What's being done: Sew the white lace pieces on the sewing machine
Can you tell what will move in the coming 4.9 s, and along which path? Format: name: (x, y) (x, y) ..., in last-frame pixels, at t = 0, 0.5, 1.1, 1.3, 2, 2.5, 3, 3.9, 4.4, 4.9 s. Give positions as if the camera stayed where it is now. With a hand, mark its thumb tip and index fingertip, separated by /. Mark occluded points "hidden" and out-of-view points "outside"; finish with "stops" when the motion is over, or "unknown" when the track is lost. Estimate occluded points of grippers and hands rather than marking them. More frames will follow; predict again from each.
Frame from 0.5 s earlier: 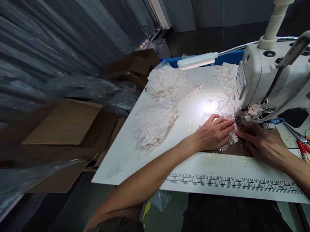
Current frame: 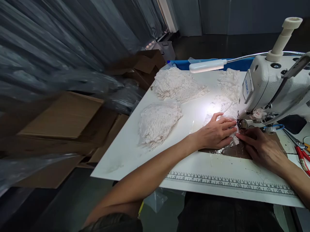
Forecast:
small blue-handled scissors: (275, 127) (275, 127) (275, 127) (275, 127) (275, 127) (275, 127) (275, 127) (275, 127) (275, 127) (269, 130)
left hand: (233, 138)/(236, 131) (233, 137)/(237, 132) (233, 138)/(236, 131) (233, 137)/(235, 131) (233, 132)/(235, 127) (234, 138)/(235, 136) (236, 128)/(236, 130) (236, 134)/(235, 134) stops
right hand: (246, 142)/(236, 135) (245, 143)/(236, 135) (246, 142)/(237, 135) (247, 142)/(237, 135) (244, 137)/(237, 129) (252, 134)/(247, 128) (243, 141)/(236, 137) (246, 143)/(237, 139) (254, 136)/(245, 131) (272, 133)/(266, 129)

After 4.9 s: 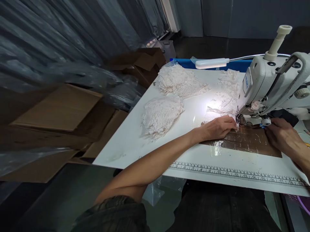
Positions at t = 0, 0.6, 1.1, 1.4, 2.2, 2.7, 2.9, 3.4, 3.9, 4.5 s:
white lace piece: (227, 112) (225, 107) (223, 106) (223, 105) (227, 109) (229, 111) (229, 110) (229, 111) (227, 110) (226, 109)
small blue-handled scissors: (264, 126) (248, 122) (239, 122) (239, 120) (258, 123) (272, 125) stops
left hand: (233, 127)/(236, 130) (235, 124)/(235, 113) (233, 122)/(233, 111) (232, 121)/(232, 110) (232, 127)/(227, 127) (235, 128)/(233, 129) (235, 126)/(234, 127) (234, 128)/(232, 130) (233, 132)/(232, 131) (232, 134)/(231, 129)
right hand: (267, 128)/(261, 125) (247, 125)/(249, 130) (237, 122)/(241, 125) (236, 122)/(240, 123) (259, 127)/(259, 124) (245, 130)/(236, 126) (246, 128)/(239, 126) (246, 130)/(238, 126) (243, 135)/(235, 131) (241, 132)/(235, 126)

